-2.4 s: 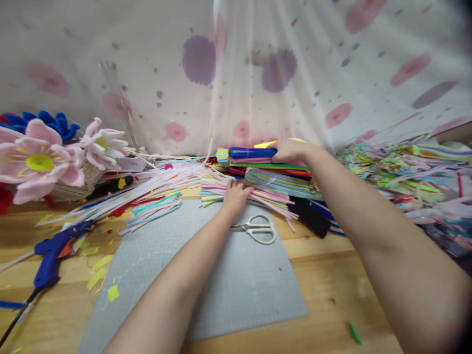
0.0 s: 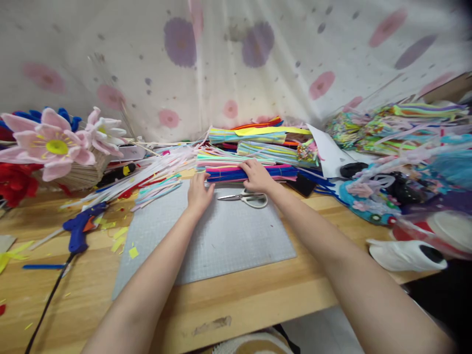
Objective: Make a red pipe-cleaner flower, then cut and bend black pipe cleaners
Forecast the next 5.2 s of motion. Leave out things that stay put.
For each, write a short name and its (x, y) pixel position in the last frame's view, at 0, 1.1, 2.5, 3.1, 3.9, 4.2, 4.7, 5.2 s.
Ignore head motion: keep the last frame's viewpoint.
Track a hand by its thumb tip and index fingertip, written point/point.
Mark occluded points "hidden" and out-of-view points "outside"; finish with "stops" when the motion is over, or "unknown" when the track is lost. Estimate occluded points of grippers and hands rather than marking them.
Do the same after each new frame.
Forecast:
multicolored pipe-cleaner bundle: (251, 174) (254, 182) (254, 176) (279, 149) (266, 137) stops
small bunch of magenta and blue pipe cleaners: hidden hidden hidden (181, 172) (179, 169) (186, 177) (179, 159) (191, 170)
left hand: (212, 184)/(211, 177) (214, 189)/(212, 188) unknown
right hand: (244, 180)/(237, 168) (238, 192)/(238, 175) (248, 181)/(243, 168) (256, 152)/(261, 132) (249, 148)/(245, 127) (218, 171)/(208, 142) (223, 165)/(215, 144) (203, 178)/(201, 172)

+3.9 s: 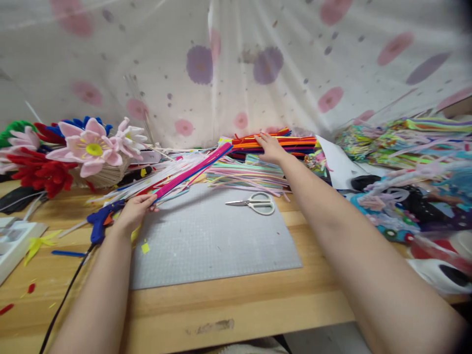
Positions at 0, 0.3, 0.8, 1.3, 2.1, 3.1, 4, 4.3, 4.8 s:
multicolored pipe-cleaner bundle: (274, 146) (275, 146) (275, 146) (275, 146) (275, 146) (275, 146) (272, 143) (272, 142) (279, 133)
small bunch of magenta and blue pipe cleaners: (192, 172) (197, 180) (192, 163) (203, 174) (197, 176) (205, 198) (232, 186) stops
single pink pipe cleaner: hidden hidden (209, 163) hidden hidden (203, 172) stops
left hand: (161, 198)/(158, 199) (172, 199)/(168, 202) (175, 206)/(175, 206) (177, 212)/(178, 210) (170, 206)/(168, 209) (186, 207)/(189, 209) (209, 194)/(208, 197) (219, 185)/(219, 186) (243, 194)/(244, 188)
right hand: (258, 156)/(255, 136) (228, 176)/(220, 148) (232, 170)/(226, 150) (214, 181)/(212, 177) (260, 156)/(260, 134) (218, 183)/(217, 182) (270, 152)/(267, 140) (269, 150)/(265, 137) (278, 145)/(274, 132)

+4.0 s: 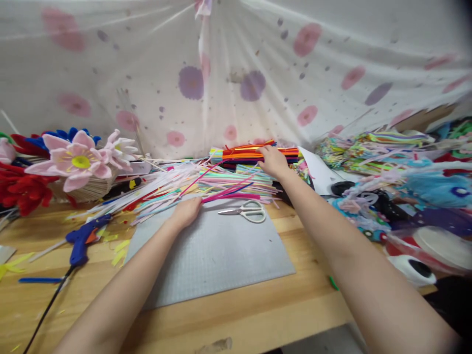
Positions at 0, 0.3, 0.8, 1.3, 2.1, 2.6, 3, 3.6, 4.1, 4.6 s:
multicolored pipe-cleaner bundle: (261, 154) (260, 153) (266, 145) (261, 183) (291, 183) (251, 190) (214, 207) (201, 218) (195, 219) (194, 221)
single pink pipe cleaner: (195, 182) (195, 182) (195, 182) (195, 166) (171, 196) hidden hidden hidden hidden hidden
left hand: (202, 205)/(201, 207) (211, 195)/(211, 196) (235, 203)/(236, 197) (209, 180)/(210, 182) (160, 182)/(161, 184) (221, 185)/(227, 189) (221, 203)/(220, 197) (203, 217)/(205, 206) (194, 221)/(200, 207) (191, 224)/(199, 209)
right hand: (260, 162)/(256, 151) (259, 161)/(254, 148) (266, 155)/(262, 144) (266, 193)/(255, 189) (290, 191)/(280, 177) (241, 184)/(235, 185) (209, 190)/(206, 197) (207, 203)/(204, 198) (205, 209)/(202, 208) (201, 209)/(204, 210)

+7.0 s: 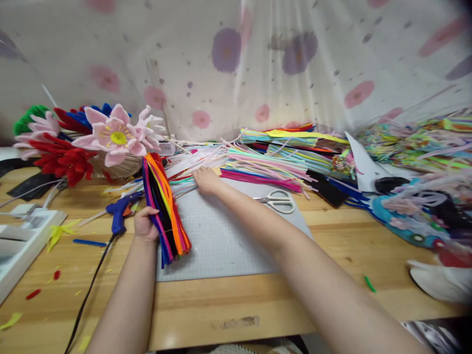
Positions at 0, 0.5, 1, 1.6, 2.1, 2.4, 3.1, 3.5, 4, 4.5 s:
multicolored pipe-cleaner bundle: (164, 207) (166, 210) (171, 209) (191, 202) (203, 206) (210, 205) (208, 204) (206, 202) (189, 200) (185, 195)
small bunch of short pastel pipe cleaners: (184, 185) (183, 187) (266, 157) hidden hidden hidden hidden hidden hidden hidden
few black pipe cleaners: hidden hidden hidden hidden hidden hidden (217, 205) (221, 200) (243, 192) (252, 216)
left hand: (157, 212)/(167, 192) (160, 211)/(169, 192) (165, 211)/(173, 195) (193, 200)/(195, 192) (205, 200)/(208, 197) (213, 202)/(216, 195) (211, 203)/(214, 191) (209, 202)/(211, 191) (197, 202)/(200, 186) (185, 196)/(187, 187)
right hand: (199, 185)/(195, 177) (197, 177)/(195, 176) (258, 154)/(257, 150) (252, 181)/(252, 160) (247, 169)/(250, 158) (218, 192)/(220, 195) (212, 202)/(215, 199) (214, 198)/(213, 196) (225, 183)/(226, 184) (238, 202)/(237, 198)

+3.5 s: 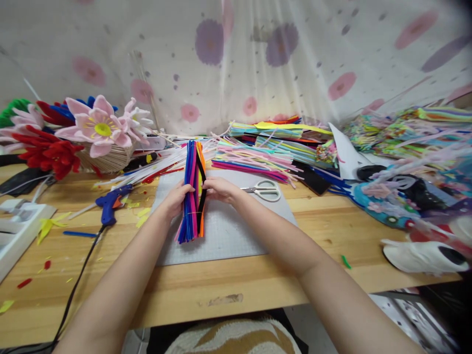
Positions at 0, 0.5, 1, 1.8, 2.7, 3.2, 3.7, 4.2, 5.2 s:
multicolored pipe-cleaner bundle: (193, 192) (177, 190) (172, 186) (173, 187) (179, 189) (179, 190) (175, 187) (181, 186) (182, 186)
few black pipe cleaners: (204, 187) (223, 178) (231, 200) stops
black pipe cleaner: hidden hidden hidden hidden (187, 189) (223, 169) (255, 204) stops
pair of black pipe cleaners: hidden hidden hidden hidden hidden hidden hidden (187, 189) (194, 178)
left hand: (196, 191)/(198, 182) (185, 192)/(188, 177) (172, 186)/(175, 178) (171, 191)/(173, 180) (181, 189)/(179, 180) (183, 192)/(179, 174) (175, 191)/(174, 180) (184, 192)/(181, 178) (186, 192)/(183, 174)
right hand: (201, 188)/(199, 186) (211, 173)/(212, 173) (225, 191)/(224, 188) (174, 194)/(172, 194) (186, 190)/(188, 192) (213, 169)/(215, 171) (225, 189)/(224, 183) (186, 193)/(187, 192) (191, 177)/(194, 177)

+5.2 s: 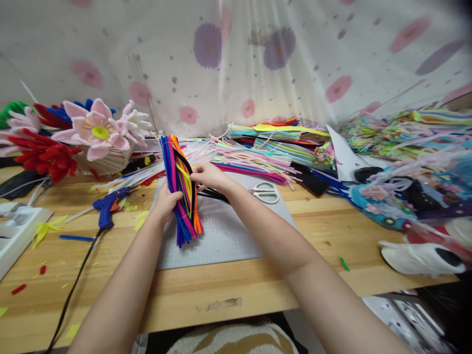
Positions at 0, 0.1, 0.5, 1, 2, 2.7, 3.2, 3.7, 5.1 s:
multicolored pipe-cleaner bundle: (181, 189) (180, 189) (171, 193) (181, 191) (186, 190) (173, 187) (190, 186) (196, 187) (192, 191)
pair of black pipe cleaners: (192, 181) (194, 177) (208, 180) (222, 188) (245, 202) (245, 202) hidden hidden hidden
black pipe cleaner: hidden hidden hidden hidden (196, 194) (231, 187) hidden hidden hidden
left hand: (185, 195)/(182, 177) (184, 195)/(181, 177) (171, 192)/(171, 183) (186, 193)/(180, 180) (190, 191)/(181, 178) (177, 186)/(169, 171) (188, 179)/(184, 167) (190, 186)/(188, 176) (198, 194)/(198, 185)
right hand: (190, 179)/(192, 180) (191, 174)/(193, 175) (207, 181)/(209, 182) (195, 193)/(188, 191) (193, 195)/(198, 196) (236, 194)/(240, 192) (190, 190)/(191, 177) (194, 193)/(191, 186) (196, 195)/(198, 190)

